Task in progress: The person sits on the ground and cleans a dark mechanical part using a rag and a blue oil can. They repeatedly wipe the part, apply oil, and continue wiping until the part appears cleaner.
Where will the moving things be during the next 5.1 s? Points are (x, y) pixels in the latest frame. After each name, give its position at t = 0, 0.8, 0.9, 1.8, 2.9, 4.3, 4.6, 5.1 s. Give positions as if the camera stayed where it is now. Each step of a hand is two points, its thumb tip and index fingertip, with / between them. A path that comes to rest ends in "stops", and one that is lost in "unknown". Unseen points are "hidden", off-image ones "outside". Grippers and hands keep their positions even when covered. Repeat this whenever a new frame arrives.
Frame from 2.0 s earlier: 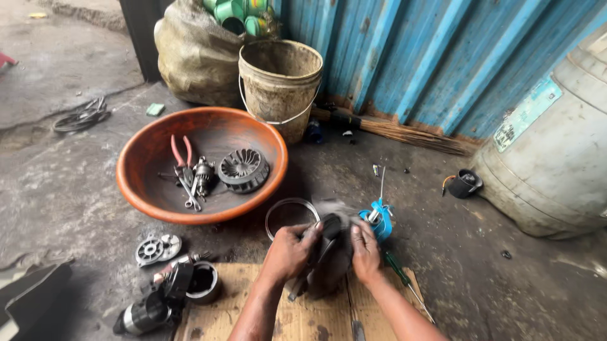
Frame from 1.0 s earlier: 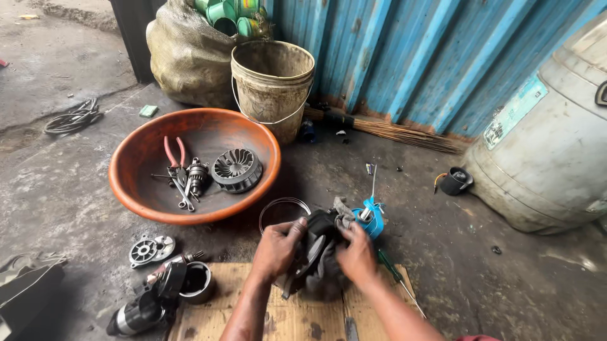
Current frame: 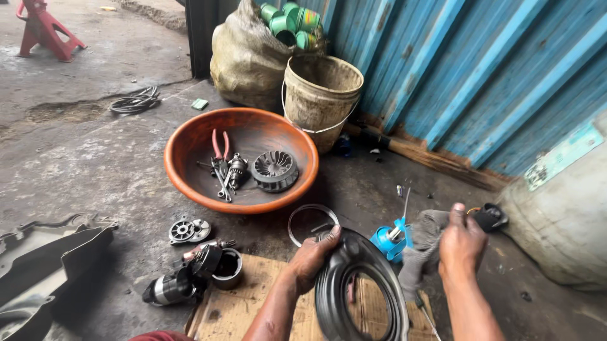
black ring-shaped housing cover: (360, 289) (328, 290) (325, 296) (325, 295) (330, 281) stops
grey rag: (422, 248) (352, 285) (375, 275) (344, 302) (380, 261) (405, 334) stops
left hand: (336, 226)/(336, 240) (302, 230)/(290, 241) (307, 233)/(295, 244) (305, 230)/(294, 239) (307, 220)/(298, 236) (316, 219)/(302, 231) (318, 219)/(300, 229) (318, 219)/(298, 227)
right hand: (441, 203)/(423, 211) (352, 277)/(354, 265) (339, 260)/(336, 251) (359, 305)/(358, 283) (373, 328)/(378, 318) (364, 264)/(363, 257) (358, 264)/(359, 257) (367, 266)/(364, 262)

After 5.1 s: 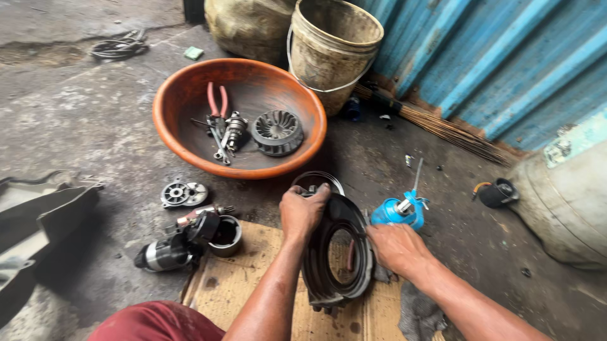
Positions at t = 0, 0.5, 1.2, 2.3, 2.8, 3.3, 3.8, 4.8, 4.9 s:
small whitish scrubbing piece: hidden hidden hidden hidden hidden hidden (368, 206) (373, 221) (373, 222)
right hand: (372, 237)/(369, 232) (368, 235)/(362, 227) (367, 241)/(369, 237) (363, 225)/(369, 229) (360, 228)/(360, 228) (356, 228)/(349, 220) (355, 225)/(349, 221) (354, 235)/(349, 230) (367, 245)/(368, 242)

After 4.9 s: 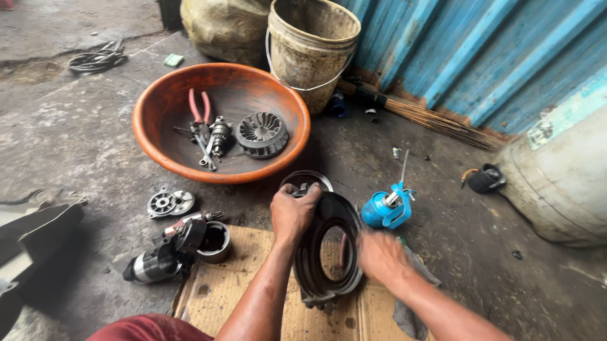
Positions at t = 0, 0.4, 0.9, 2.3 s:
left hand: (320, 185)/(297, 191) (322, 188)/(296, 190) (322, 189)/(305, 196) (328, 191)/(312, 195)
right hand: (362, 242)/(364, 239) (348, 240)/(345, 234) (347, 238)/(348, 237) (349, 242)/(349, 239)

